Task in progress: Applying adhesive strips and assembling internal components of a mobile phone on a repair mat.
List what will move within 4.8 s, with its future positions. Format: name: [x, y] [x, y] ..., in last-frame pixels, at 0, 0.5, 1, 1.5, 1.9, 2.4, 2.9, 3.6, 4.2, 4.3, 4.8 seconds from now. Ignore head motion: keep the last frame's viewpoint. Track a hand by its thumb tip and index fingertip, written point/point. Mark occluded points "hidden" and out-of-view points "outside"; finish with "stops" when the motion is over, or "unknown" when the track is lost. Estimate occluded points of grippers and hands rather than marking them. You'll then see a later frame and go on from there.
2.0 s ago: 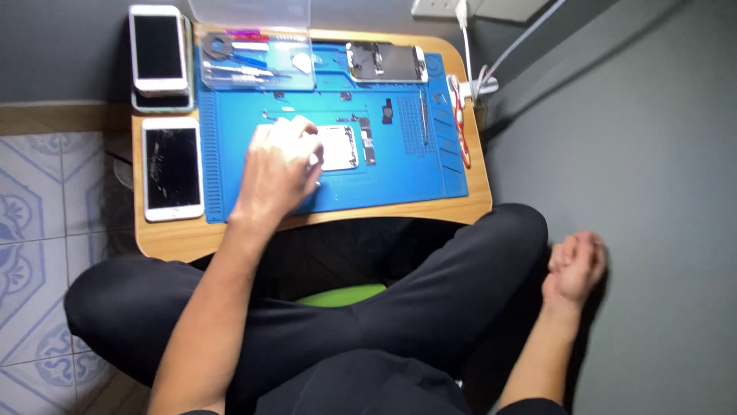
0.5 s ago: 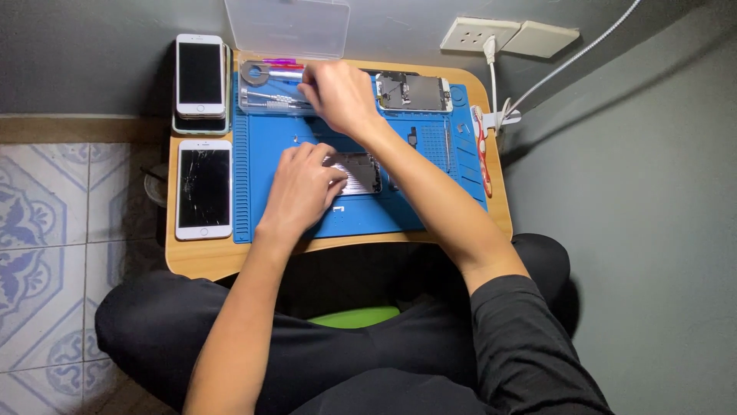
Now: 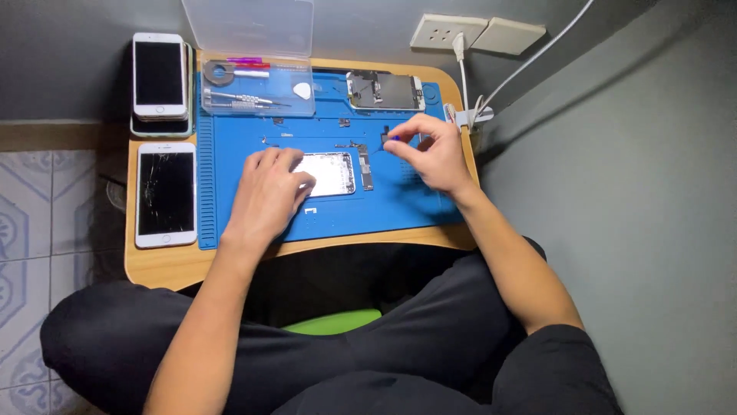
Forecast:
blue-handled precision screwdriver: [388, 142] [376, 152] [373, 156] [365, 161] [363, 161] [364, 161] [372, 153] [368, 150] [370, 144] [370, 145] [385, 166]
right hand: [383, 135]/[384, 126] [381, 139]/[387, 118] [372, 143]/[383, 134] [364, 146]/[375, 138] [363, 146]/[374, 138] [363, 146]/[371, 138] [377, 133]/[371, 113] [365, 147]/[352, 136] [363, 146]/[357, 134] [363, 147]/[357, 140] [376, 167]/[374, 159]

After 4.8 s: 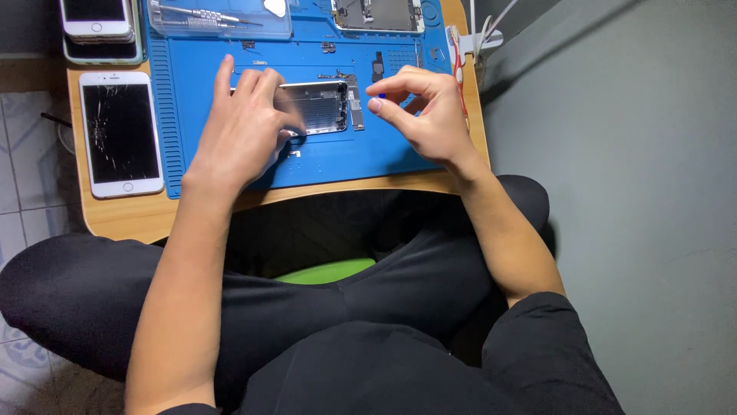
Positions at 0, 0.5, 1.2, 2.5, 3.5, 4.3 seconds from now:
blue-handled precision screwdriver: [380, 98] [359, 118] [351, 107] [318, 97] [299, 97] [307, 99]
left hand: [285, 137]/[298, 128] [292, 137]/[301, 127] [291, 138]/[302, 129] [288, 135]/[302, 129] [296, 127]/[304, 128] [297, 124]/[304, 130]
right hand: [370, 100]/[367, 90] [351, 119]/[353, 115] [346, 111]/[352, 95] [311, 101]/[320, 85] [293, 84]/[305, 83] [301, 87]/[306, 87]

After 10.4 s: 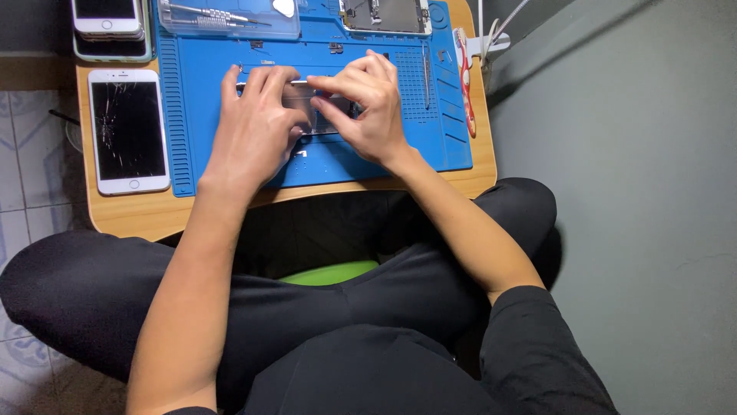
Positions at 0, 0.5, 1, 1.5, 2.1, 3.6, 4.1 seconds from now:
blue-handled precision screwdriver: [314, 100] [315, 99] [319, 97] [317, 99] [326, 93] [337, 86] [339, 84]
left hand: [297, 132]/[299, 129] [296, 131]/[305, 129] [296, 130]/[298, 135] [295, 129]/[302, 133] [295, 127]/[299, 124] [296, 138]/[311, 87] [297, 141]/[312, 94]
right hand: [313, 100]/[310, 82] [315, 99]/[312, 80] [320, 97]/[313, 77] [318, 97]/[315, 76] [326, 88]/[323, 67] [337, 73]/[339, 47] [339, 74]/[342, 46]

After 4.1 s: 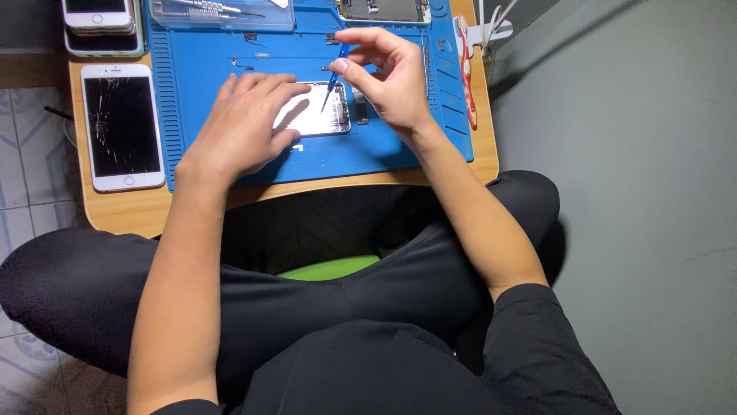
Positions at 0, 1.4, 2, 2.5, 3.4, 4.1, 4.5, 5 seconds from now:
blue-handled precision screwdriver: [334, 76] [350, 63] [345, 66] [351, 42] [341, 35] stops
left hand: [293, 135]/[308, 87] [330, 106]/[326, 101] [322, 96]/[325, 101] [323, 100]/[324, 99] [331, 108]/[328, 110] [328, 108]/[328, 109] [327, 104]/[323, 105] [326, 104]/[322, 104]
right hand: [333, 66]/[336, 37] [356, 49]/[362, 22] [353, 51]/[360, 27] [366, 40]/[378, 37] [360, 47]/[368, 44] [357, 50]/[364, 47] stops

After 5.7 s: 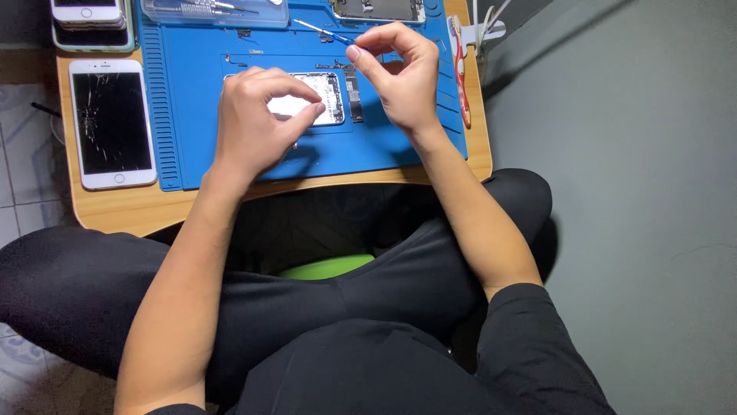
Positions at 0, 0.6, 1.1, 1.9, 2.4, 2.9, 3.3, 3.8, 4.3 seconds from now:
blue-handled precision screwdriver: [330, 35] [330, 36] [329, 37] [292, 18] outside stops
metal tweezers: hidden hidden hidden [412, 64] [412, 64] [412, 64] [418, 77] [424, 90] [433, 91]
left hand: [321, 103]/[319, 105] [321, 104]/[318, 105] [320, 103]/[318, 104] [321, 101]/[312, 104] [311, 89]/[300, 92] [312, 88]/[306, 88] [314, 93]/[313, 92] [316, 102]/[321, 100] [328, 104]/[322, 107]
right hand: [349, 49]/[355, 44] [348, 50]/[354, 45] [348, 50]/[352, 46] [306, 22]/[305, 12] outside outside [395, 22]/[391, 25] [418, 59]/[418, 60] [424, 71]/[419, 76]

